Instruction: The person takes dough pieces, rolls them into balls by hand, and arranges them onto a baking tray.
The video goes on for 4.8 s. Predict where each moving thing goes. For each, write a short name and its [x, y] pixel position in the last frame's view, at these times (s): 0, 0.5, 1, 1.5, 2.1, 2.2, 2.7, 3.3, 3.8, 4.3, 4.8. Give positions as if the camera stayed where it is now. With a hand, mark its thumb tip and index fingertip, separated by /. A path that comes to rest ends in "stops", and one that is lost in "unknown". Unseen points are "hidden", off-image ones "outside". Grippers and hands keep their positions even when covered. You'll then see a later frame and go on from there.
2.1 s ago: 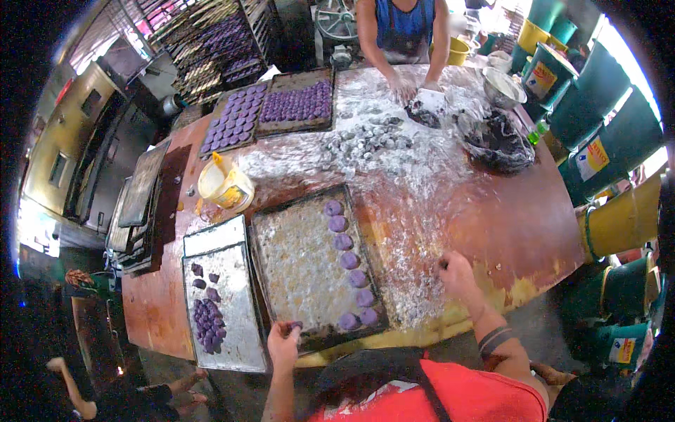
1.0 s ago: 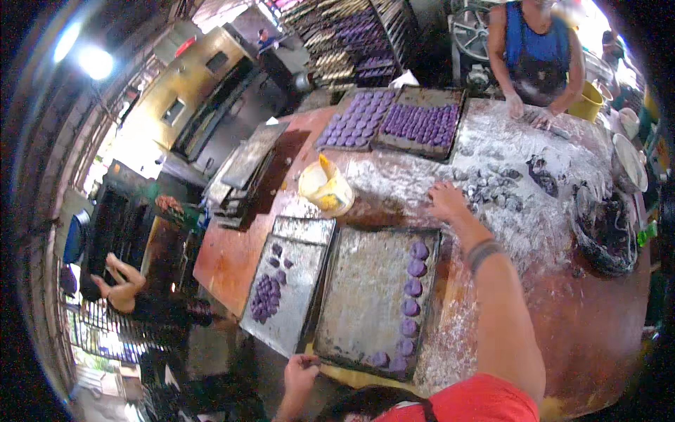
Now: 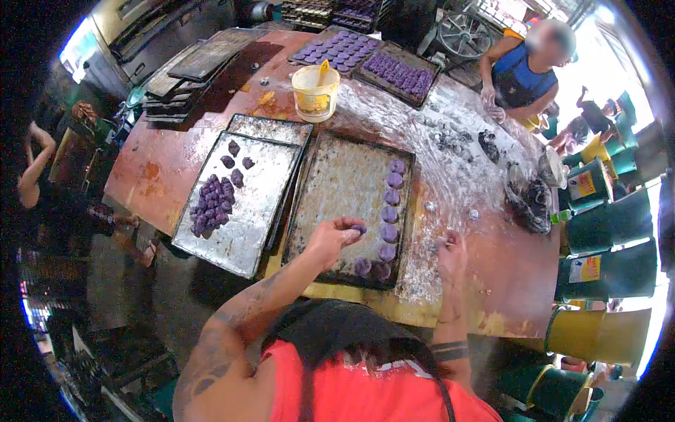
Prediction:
purple dough piece: [359, 229] [359, 228] [354, 206] [365, 232] [340, 263] [336, 261] [342, 263] stops
purple dough piece: [236, 177] [236, 177] [236, 177] [236, 177] [236, 177] [236, 177] [234, 176] [289, 220] [232, 235] [214, 220] [258, 225]
floury dark filling ball: [442, 241] [368, 224] hidden hidden hidden hidden hidden hidden hidden hidden hidden
floury dark filling ball: hidden hidden hidden hidden hidden hidden [449, 274] [366, 250] [276, 222] [296, 228] [266, 221]
left hand: [359, 234]/[361, 224] [356, 227]/[359, 217] [350, 208]/[350, 197] [354, 232]/[361, 227] [320, 257]/[319, 241] [318, 260]/[318, 247] [240, 176]/[234, 170] [279, 216]/[280, 209] [233, 232]/[234, 225] [214, 216]/[213, 213] [258, 228]/[264, 215]
right hand: [437, 244]/[444, 236] [368, 231]/[370, 220] [359, 211]/[361, 198] [346, 232]/[357, 218] [348, 278]/[348, 257] [346, 281]/[345, 261] [449, 269]/[448, 266] [290, 226]/[294, 214] [263, 231]/[270, 216] [285, 231]/[289, 224] [269, 227]/[263, 213]

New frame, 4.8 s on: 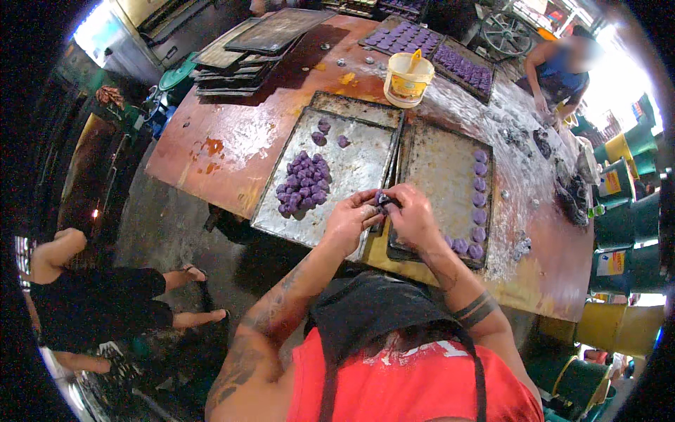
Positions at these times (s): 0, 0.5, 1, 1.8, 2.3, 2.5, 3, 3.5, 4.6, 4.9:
purple dough piece: [381, 202] [421, 196] [441, 209] [465, 228] stops
purple dough piece: [354, 208] [354, 208] [354, 208] [354, 208] [351, 209] [380, 200] [458, 208] [483, 193] [422, 238] [425, 241]
floury dark filling ball: [385, 198] [426, 189] hidden hidden hidden hidden hidden hidden hidden hidden
floury dark filling ball: hidden hidden hidden hidden [515, 256] [506, 236] [457, 206] hidden hidden hidden
left hand: [376, 205]/[376, 193] [418, 191]/[416, 180] [427, 192]/[428, 188] [448, 241]/[437, 212] [354, 213]/[349, 207] [378, 204]/[372, 200] [456, 207]/[454, 198] [470, 200]/[468, 190] [401, 228]/[394, 211] [372, 222]/[369, 215]
right hand: [391, 204]/[387, 189] [424, 192]/[426, 180] [426, 208]/[434, 188] [461, 232]/[463, 224] [514, 258]/[518, 252] [502, 241]/[504, 234] [466, 212]/[467, 197] [483, 196]/[484, 185] [424, 243]/[424, 231] [447, 224]/[445, 215]

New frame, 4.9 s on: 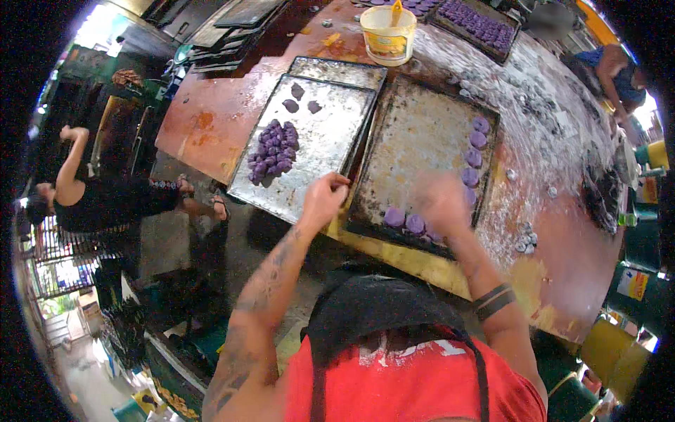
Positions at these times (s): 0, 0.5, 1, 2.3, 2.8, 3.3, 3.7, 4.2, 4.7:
purple dough piece: hidden [321, 143] [429, 182] [386, 199] [370, 213] stops
purple dough piece: hidden hidden hidden hidden [289, 130] [396, 165] [431, 189] [453, 178] [440, 197]
floury dark filling ball: hidden [505, 195] [435, 178] hidden hidden hidden hidden hidden hidden
floury dark filling ball: hidden hidden hidden hidden hidden [511, 233] [435, 189] hidden hidden
left hand: [343, 190]/[342, 183] [318, 150]/[316, 146] [421, 175]/[424, 164] [370, 200]/[371, 174] [294, 146]/[291, 140] [393, 170]/[395, 156] [437, 189]/[441, 178] [437, 185]/[440, 167] [447, 201]/[450, 187]
right hand: [428, 202]/[428, 190] [490, 192]/[493, 184] [431, 188]/[436, 169] [384, 199]/[386, 187] [372, 227]/[377, 202] [510, 233]/[516, 226] [444, 196]/[446, 181] [452, 181]/[455, 167] [423, 205]/[433, 182]

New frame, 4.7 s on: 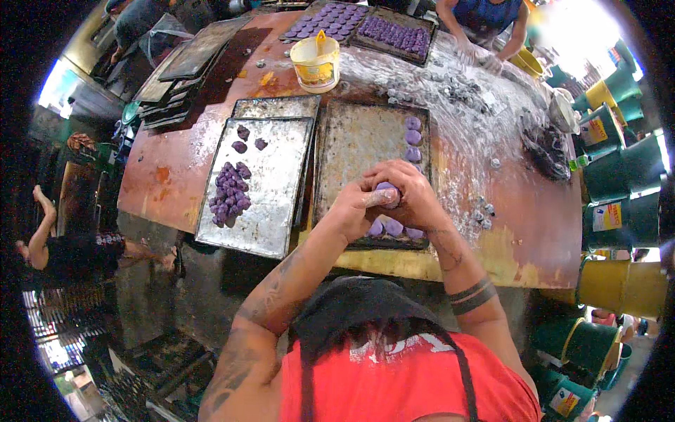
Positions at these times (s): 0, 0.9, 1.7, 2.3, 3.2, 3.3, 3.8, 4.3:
purple dough piece: [386, 193] [372, 207] stops
purple dough piece: hidden hidden [301, 181] [323, 188] [339, 199] [328, 187] [350, 207] [353, 205]
floury dark filling ball: hidden hidden [377, 197] [340, 182] hidden hidden hidden hidden
left hand: [393, 195]/[393, 183] [351, 219]/[352, 208] [300, 185]/[299, 179] [330, 181]/[333, 172] [350, 199]/[360, 197] [344, 193]/[350, 188] [323, 202]/[313, 181] [251, 201]/[247, 197]
right hand: [374, 205]/[377, 182] [394, 210]/[391, 193] [372, 201]/[374, 199] [337, 193]/[340, 179] [340, 203]/[348, 192] [341, 200]/[345, 189] [359, 219]/[357, 207] [479, 205]/[483, 196]

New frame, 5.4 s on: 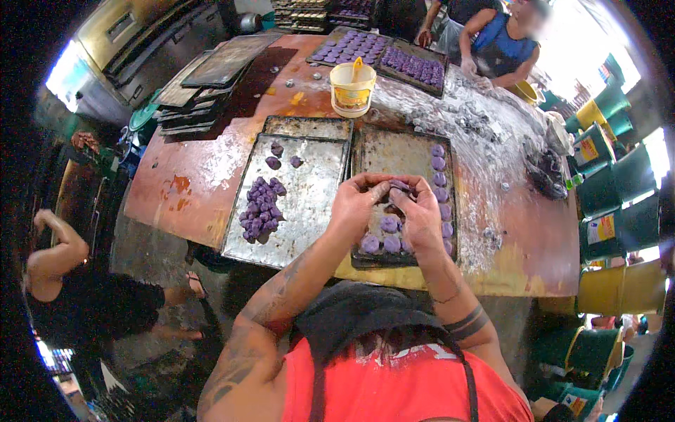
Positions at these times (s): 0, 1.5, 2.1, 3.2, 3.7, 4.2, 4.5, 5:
purple dough piece: [397, 188] [370, 226] stops
purple dough piece: hidden hidden [296, 181] [399, 187] [426, 214] stops
left hand: [388, 191]/[389, 184] [343, 233]/[345, 223] [297, 188]/[296, 184] [387, 191]/[386, 182] [422, 221]/[423, 216] [412, 232]/[397, 208] [398, 240]/[392, 225] [273, 188]/[269, 183]
right hand: [397, 190]/[398, 179] [407, 228]/[402, 213] [455, 227]/[452, 224] [405, 194]/[404, 180] [407, 222]/[414, 208] [426, 217]/[425, 205] [427, 224]/[426, 210] [503, 255]/[501, 257]

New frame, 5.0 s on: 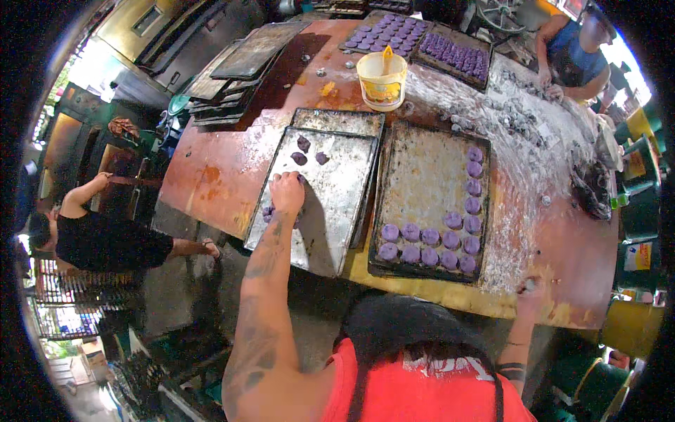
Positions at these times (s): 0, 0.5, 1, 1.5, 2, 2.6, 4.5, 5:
purple dough piece: [296, 179] [408, 216] [411, 212] [413, 225] [445, 216] [449, 208] stops
floury dark filling ball: [528, 284] [411, 215] [414, 212] hidden hidden hidden hidden hidden
handful of floury filling balls: [464, 124] [464, 124] [464, 124] [464, 124] [464, 124] [464, 124] [519, 218] [513, 218]
left hand: [302, 180]/[299, 175] [406, 224]/[409, 213] [403, 208]/[406, 199] [410, 217]/[415, 210] [440, 229]/[434, 209] [442, 173]/[437, 164] [504, 221]/[503, 213] [319, 163]/[317, 159]
right hand: [532, 277]/[530, 279] [411, 225]/[410, 211] [411, 210]/[409, 204] [409, 227]/[411, 210] [445, 219]/[445, 210] [505, 196]/[508, 186] [528, 226]/[530, 218] [534, 235]/[527, 238]

